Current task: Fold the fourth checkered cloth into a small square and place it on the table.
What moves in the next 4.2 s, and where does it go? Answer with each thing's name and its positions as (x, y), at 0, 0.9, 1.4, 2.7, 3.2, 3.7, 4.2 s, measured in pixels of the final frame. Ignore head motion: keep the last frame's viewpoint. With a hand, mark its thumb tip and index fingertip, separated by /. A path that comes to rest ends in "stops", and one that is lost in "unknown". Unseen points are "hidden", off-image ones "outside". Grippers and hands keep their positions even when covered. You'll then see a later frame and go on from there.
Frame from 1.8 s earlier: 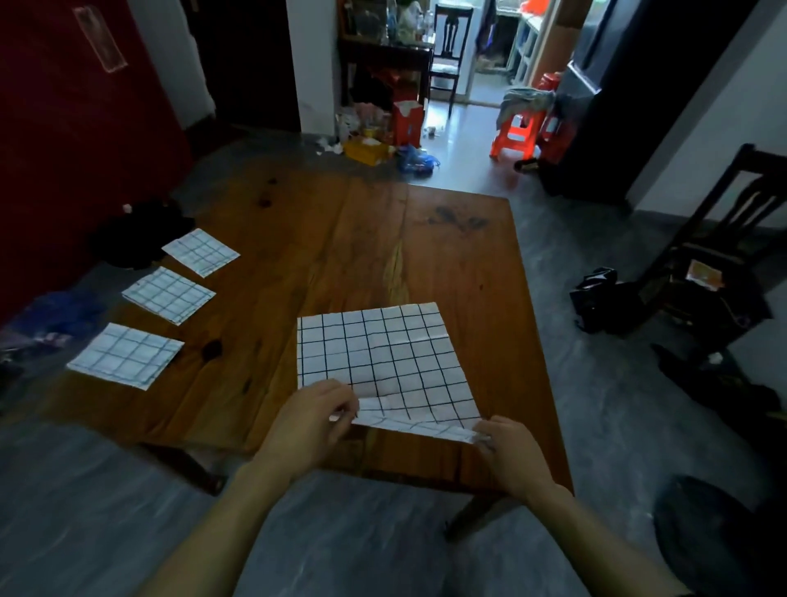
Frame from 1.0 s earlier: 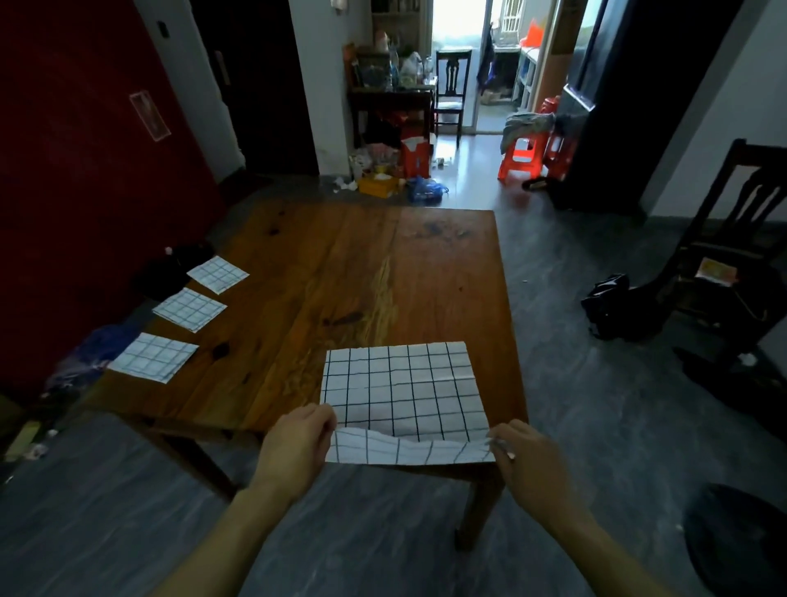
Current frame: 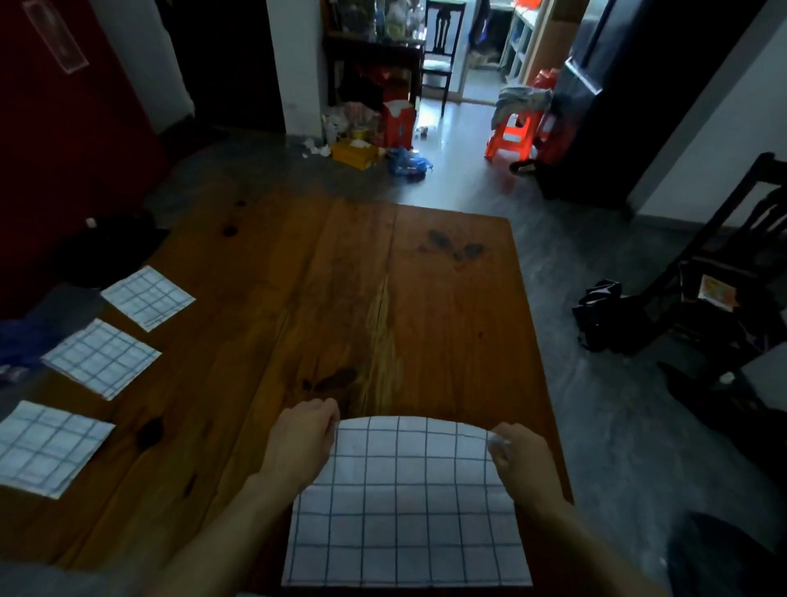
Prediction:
white checkered cloth: (408, 502) (402, 506) (397, 516) (404, 513) (400, 521) (396, 513) (418, 531)
left hand: (335, 425)/(340, 426) (359, 481)/(363, 458) (378, 581)/(385, 548) outside/(334, 569) outside/(315, 590) outside/(312, 589) (368, 596)/(371, 590)
right hand: (493, 445)/(490, 450) (442, 479)/(444, 446) (423, 587)/(433, 537) (481, 592)/(479, 541) outside/(431, 562) (438, 594)/(440, 570) outside/(373, 569)

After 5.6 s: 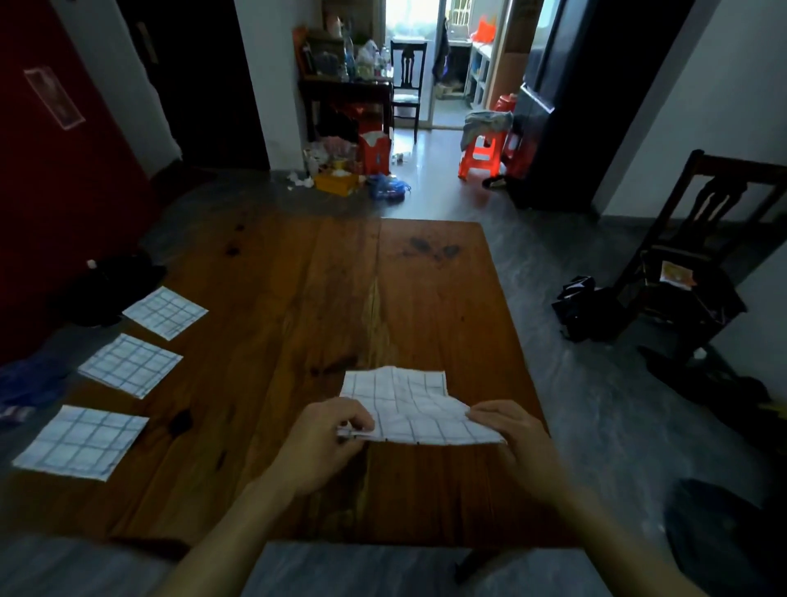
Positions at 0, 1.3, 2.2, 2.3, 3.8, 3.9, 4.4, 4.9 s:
white checkered cloth: (406, 409) (401, 446) (398, 333) (400, 337) (400, 341) (403, 333) (399, 321) (403, 282)
left hand: (362, 443)/(370, 430) (355, 469)/(361, 466) (360, 329)/(354, 304) (352, 349)/(352, 322) (348, 316)/(347, 319) (350, 313)/(348, 317) (331, 322)/(350, 313) (311, 291)/(332, 277)
right hand: (483, 431)/(467, 415) (454, 491)/(445, 485) (445, 346)/(451, 364) (449, 344)/(452, 359) (461, 335)/(454, 334) (464, 332)/(455, 329) (450, 327)/(442, 320) (468, 301)/(457, 285)

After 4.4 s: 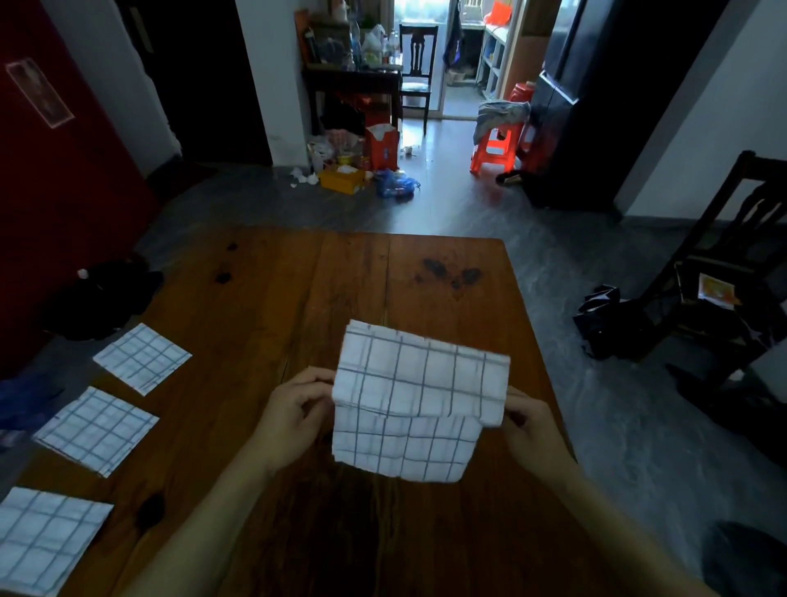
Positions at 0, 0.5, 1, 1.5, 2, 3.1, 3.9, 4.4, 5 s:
white checkered cloth: (416, 401) (423, 362) (431, 393) (411, 437) (414, 489) (422, 473) (424, 475) (419, 477) (416, 466)
left hand: (329, 401)/(352, 392) (300, 380)/(328, 357) (333, 363)/(338, 354) (342, 400)/(332, 379) (359, 433)/(350, 408) (423, 460)/(428, 418) (410, 457)/(411, 421) (395, 436)/(395, 399) (413, 402)/(414, 382)
right hand: (482, 411)/(471, 398) (509, 385)/(493, 360) (488, 370)/(479, 363) (486, 393)/(492, 385) (481, 440)/(482, 421) (422, 462)/(427, 422) (436, 467)/(445, 428) (449, 458)/(453, 415) (428, 428)/(426, 424)

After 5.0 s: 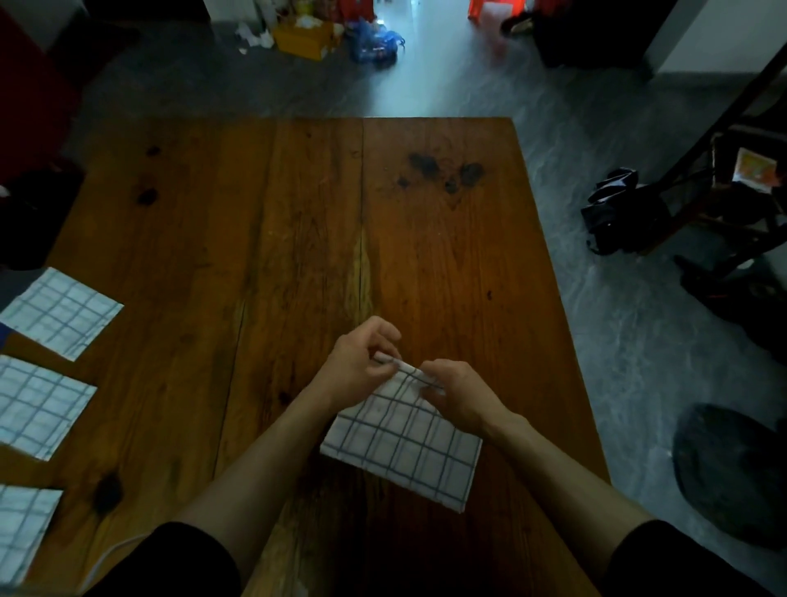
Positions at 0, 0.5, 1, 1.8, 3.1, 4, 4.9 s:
white checkered cloth: (406, 437) (417, 391) (412, 410) (403, 425) (408, 417) (407, 419) (367, 431)
left hand: (399, 363)/(398, 338) (377, 403)/(381, 376) (374, 388)/(378, 369) (342, 382)/(366, 385) (406, 433)/(404, 379) (372, 396)/(380, 362) (307, 409)/(307, 409)
right hand: (419, 387)/(416, 382) (457, 376)/(453, 370) (451, 403)/(445, 381) (473, 399)/(459, 398) (412, 430)/(419, 388) (438, 398)/(437, 373) (414, 415)/(412, 421)

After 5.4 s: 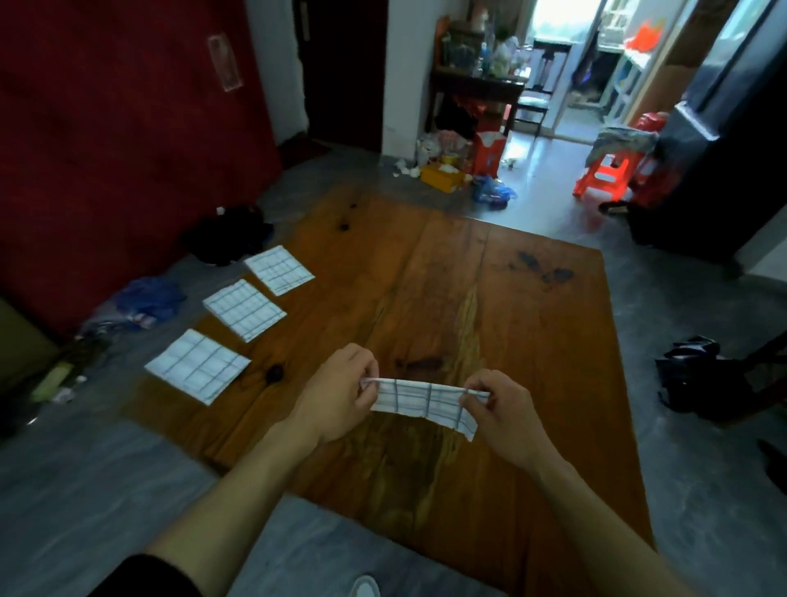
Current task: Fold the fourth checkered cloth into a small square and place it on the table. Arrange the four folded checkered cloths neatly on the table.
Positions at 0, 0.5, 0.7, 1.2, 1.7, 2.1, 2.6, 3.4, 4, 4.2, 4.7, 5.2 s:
white checkered cloth: (421, 404) (243, 482) (129, 508) outside outside (10, 214) (90, 171) (244, 180) (288, 196) (298, 212) (308, 239) (309, 236)
left hand: (376, 384)/(376, 382) (169, 476)/(157, 485) (48, 505)/(28, 519) outside outside outside (74, 159)/(59, 154) (244, 165)/(240, 162) (297, 179)/(295, 176) (306, 194)/(304, 191) (316, 220)/(324, 225) (328, 227)/(339, 232)
right hand: (465, 396)/(465, 397) (297, 448)/(302, 448) (191, 464)/(196, 465) outside outside (61, 206)/(65, 205) (120, 165)/(112, 165) (262, 180)/(260, 178) (301, 203)/(305, 202) (315, 223)/(318, 223) (333, 249)/(339, 250) (317, 250)/(324, 253)

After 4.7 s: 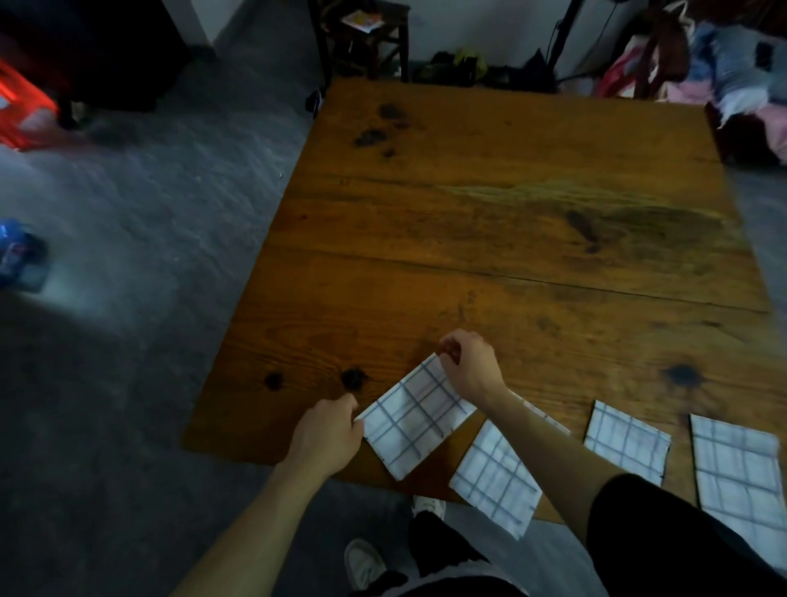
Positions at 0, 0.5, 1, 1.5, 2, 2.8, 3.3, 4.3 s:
white checkered cloth: (416, 415) (416, 408) (408, 410) (406, 403) (404, 404) (401, 409) (401, 410) (433, 414)
white checkered cloth: (502, 474) (502, 474) (502, 474) (502, 474) (502, 474) (502, 474) (502, 474) (508, 457)
left hand: (362, 414)/(360, 400) (395, 376)/(395, 357) (393, 395)/(401, 359) (395, 424)/(400, 406) (400, 407)/(399, 375) (400, 435)/(407, 372) (398, 441)/(404, 375) (479, 467)/(513, 423)
right hand: (445, 355)/(440, 346) (467, 374)/(469, 362) (414, 425)/(458, 406) (422, 411)/(456, 382) (418, 425)/(451, 395) (401, 444)/(434, 384) (404, 446)/(435, 386) (512, 500)/(532, 461)

